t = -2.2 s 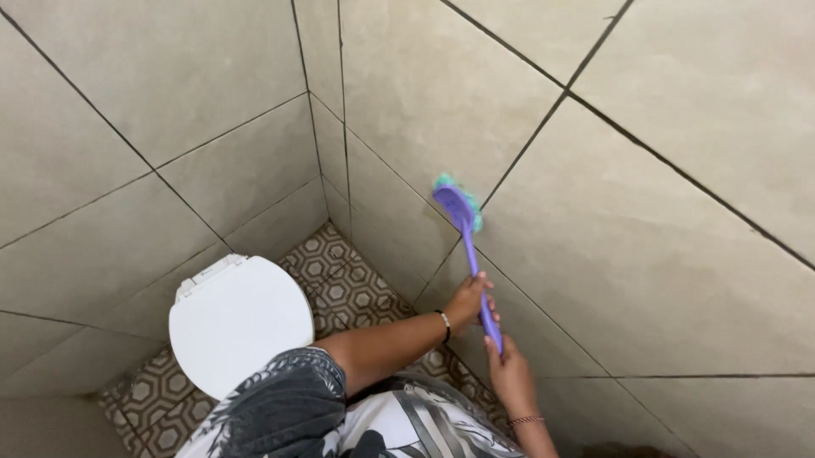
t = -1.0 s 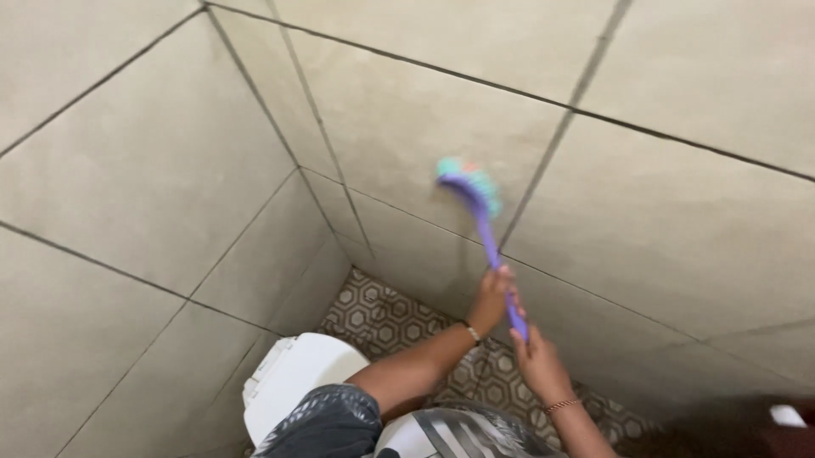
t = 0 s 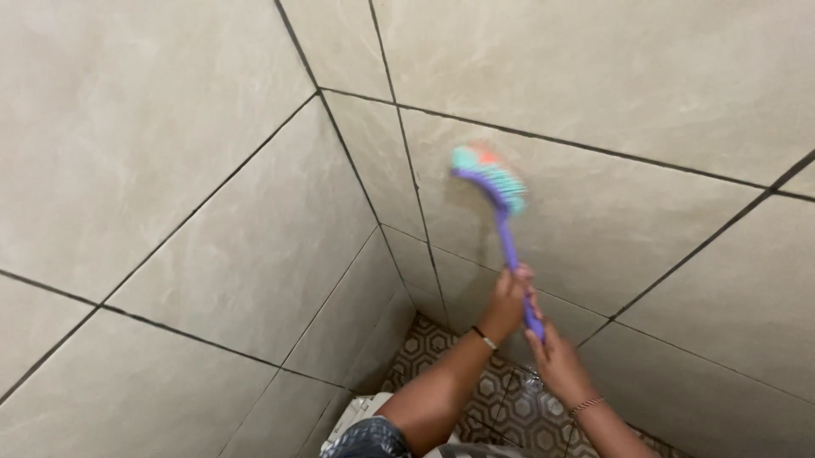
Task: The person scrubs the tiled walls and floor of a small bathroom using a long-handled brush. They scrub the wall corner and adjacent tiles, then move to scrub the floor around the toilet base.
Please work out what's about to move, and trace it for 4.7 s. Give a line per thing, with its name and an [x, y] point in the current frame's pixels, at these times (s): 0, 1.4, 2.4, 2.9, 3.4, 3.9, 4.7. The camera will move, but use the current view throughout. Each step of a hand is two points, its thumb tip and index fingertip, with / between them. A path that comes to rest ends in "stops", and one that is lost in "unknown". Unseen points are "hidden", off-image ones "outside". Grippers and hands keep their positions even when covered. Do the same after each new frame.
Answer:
purple long-handled scrub brush with green bristles: [504, 229] [594, 236] outside [708, 335] outside outside outside
left hand: [524, 270]/[530, 274] [627, 284]/[628, 288] [722, 387]/[712, 392] [741, 376]/[763, 390] outside outside outside/[807, 389]
right hand: [529, 333]/[531, 308] [624, 359]/[613, 346] outside outside outside outside [783, 426]/[765, 403]

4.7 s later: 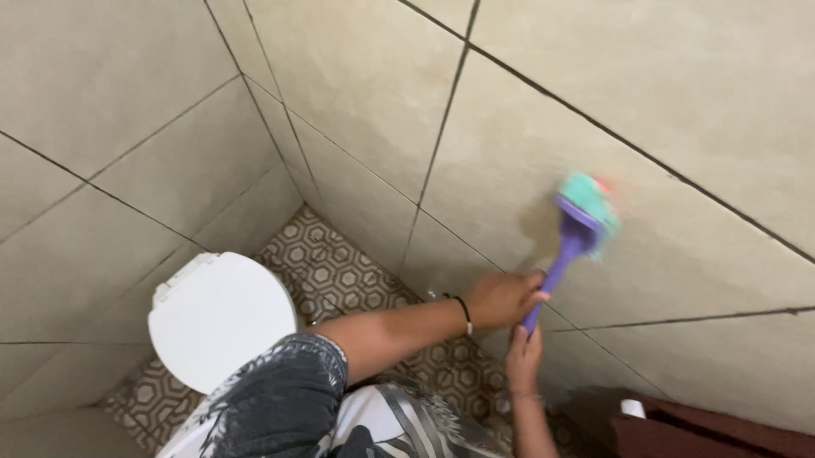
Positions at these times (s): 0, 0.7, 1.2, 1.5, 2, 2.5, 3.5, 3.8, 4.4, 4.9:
purple long-handled scrub brush with green bristles: [564, 257] [447, 265] [600, 298] [615, 326] [516, 248] [477, 219] [460, 132] [460, 111] [389, 12] outside
left hand: [549, 297]/[534, 294] [466, 283]/[465, 292] [573, 336]/[564, 325] [579, 351]/[570, 335] [507, 284]/[505, 284] [504, 251]/[500, 255] [466, 183]/[471, 195] [453, 157]/[459, 172] [363, 61]/[385, 81] outside/[278, 13]
right hand: [522, 327]/[523, 312] [480, 333]/[494, 344] [528, 368]/[506, 368] [526, 366]/[496, 358] [489, 323]/[480, 330] [519, 318]/[528, 329] [464, 265]/[462, 277] [446, 247]/[438, 254] [359, 178]/[372, 174] [409, 265]/[425, 250]

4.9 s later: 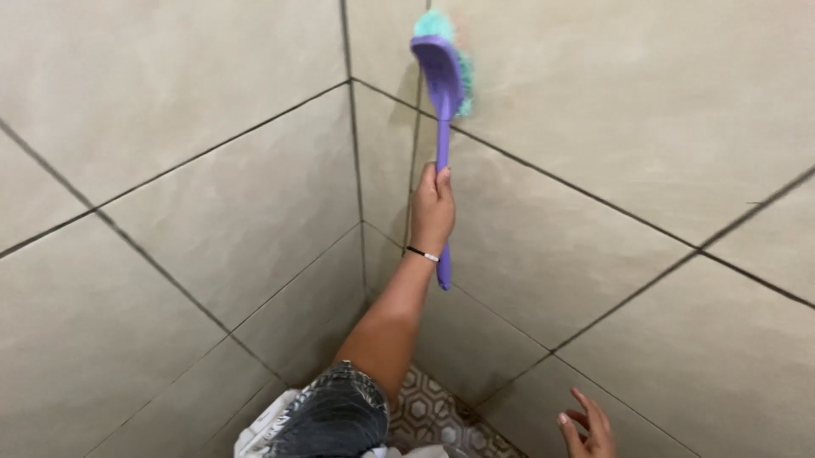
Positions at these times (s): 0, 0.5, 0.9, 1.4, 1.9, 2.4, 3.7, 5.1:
purple long-handled scrub brush with green bristles: [443, 140] [684, 264] [453, 271] [487, 254] [796, 403] [656, 404] [613, 272] outside
left hand: [444, 172]/[445, 184] [648, 303]/[642, 318] [461, 289]/[469, 299] [501, 284]/[504, 296] outside outside [511, 407]/[510, 392] outside
right hand: [563, 412]/[572, 392] [581, 374]/[583, 363] [488, 368]/[484, 351] [499, 364]/[494, 364] outside outside [606, 394]/[609, 402] outside

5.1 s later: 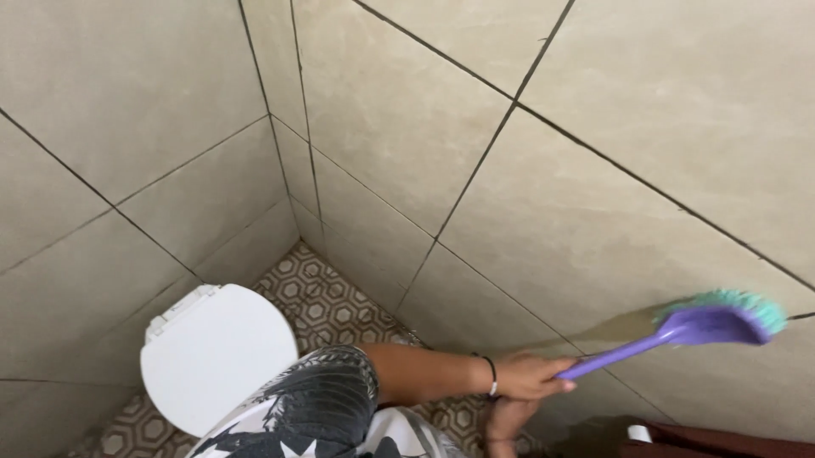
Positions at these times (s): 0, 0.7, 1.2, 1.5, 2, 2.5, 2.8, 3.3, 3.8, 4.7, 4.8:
purple long-handled scrub brush with green bristles: [655, 341] [442, 236] [490, 228] [402, 200] [579, 287] [499, 249] [465, 259] [590, 348] [436, 272] [536, 188] [498, 174]
left hand: [572, 387]/[580, 367] [457, 292]/[463, 303] [461, 278]/[459, 292] [423, 250]/[436, 264] [551, 347]/[541, 356] [515, 315]/[518, 326] [496, 312]/[497, 322] [540, 390]/[528, 389] [463, 310]/[467, 321] [534, 269]/[538, 272] [507, 249]/[515, 252]
right hand: [518, 361]/[517, 347] [450, 328]/[454, 320] [442, 310]/[457, 296] [423, 291]/[437, 283] [522, 369]/[508, 367] [507, 352]/[507, 342] [493, 349]/[488, 347] [486, 397]/[485, 384] [466, 344]/[461, 348] [511, 305]/[504, 295] [493, 284]/[499, 269]

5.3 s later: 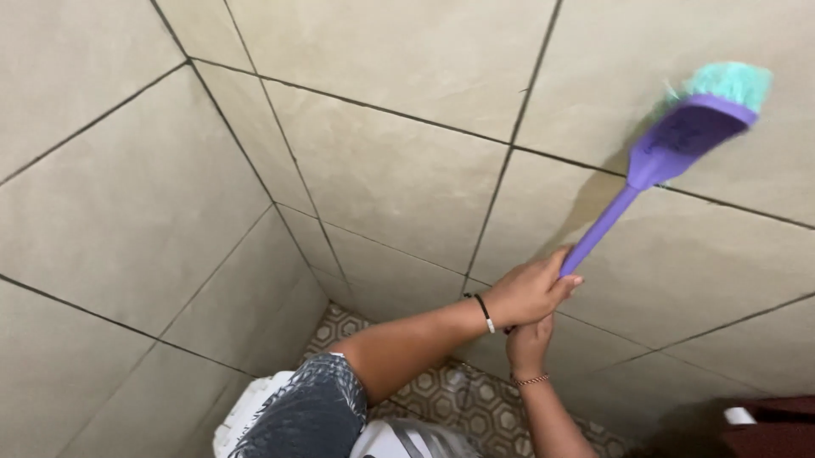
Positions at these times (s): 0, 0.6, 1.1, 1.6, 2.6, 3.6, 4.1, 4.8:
purple long-handled scrub brush with green bristles: [625, 198] [399, 267] [391, 182] [454, 218] [464, 258] [553, 294] [516, 245] [614, 283]
left hand: [580, 278]/[578, 249] [414, 278]/[428, 287] [412, 219]/[424, 217] [468, 265]/[471, 260] [491, 293]/[490, 295] [572, 350]/[567, 344] [537, 291]/[536, 292] [617, 344]/[607, 342]
right hand: [522, 303]/[510, 296] [438, 328]/[441, 336] [423, 278]/[430, 269] [462, 311]/[457, 306] [500, 348]/[496, 343] [556, 393]/[550, 383] [528, 334]/[527, 351] [585, 372]/[568, 386]

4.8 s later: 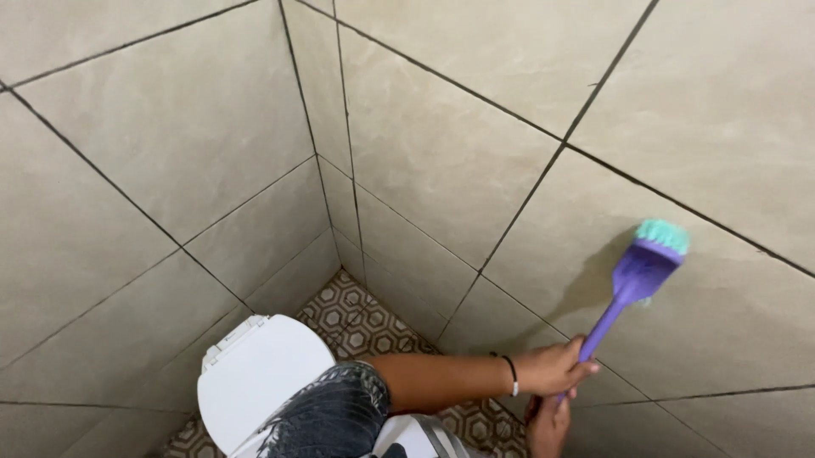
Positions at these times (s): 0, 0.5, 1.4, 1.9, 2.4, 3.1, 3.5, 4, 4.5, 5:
purple long-handled scrub brush with green bristles: [614, 310] [515, 271] [511, 271] [641, 341] [588, 264] [572, 248] [605, 309] [529, 322] [800, 192] [570, 284]
left hand: [598, 366]/[589, 363] [530, 318]/[530, 318] [535, 318]/[533, 318] [618, 395]/[608, 389] [600, 328]/[596, 323] [584, 314]/[585, 305] [508, 378]/[513, 358] [404, 343]/[403, 359] [321, 306]/[335, 326] [329, 394]/[335, 395]
right hand: [559, 391]/[539, 400] [511, 360]/[509, 356] [523, 363]/[518, 355] [567, 408]/[546, 423] [567, 364]/[571, 341] [554, 357]/[541, 356] [593, 418]/[588, 430] [554, 415]/[552, 425] [726, 339]/[712, 353] [587, 392]/[595, 404]

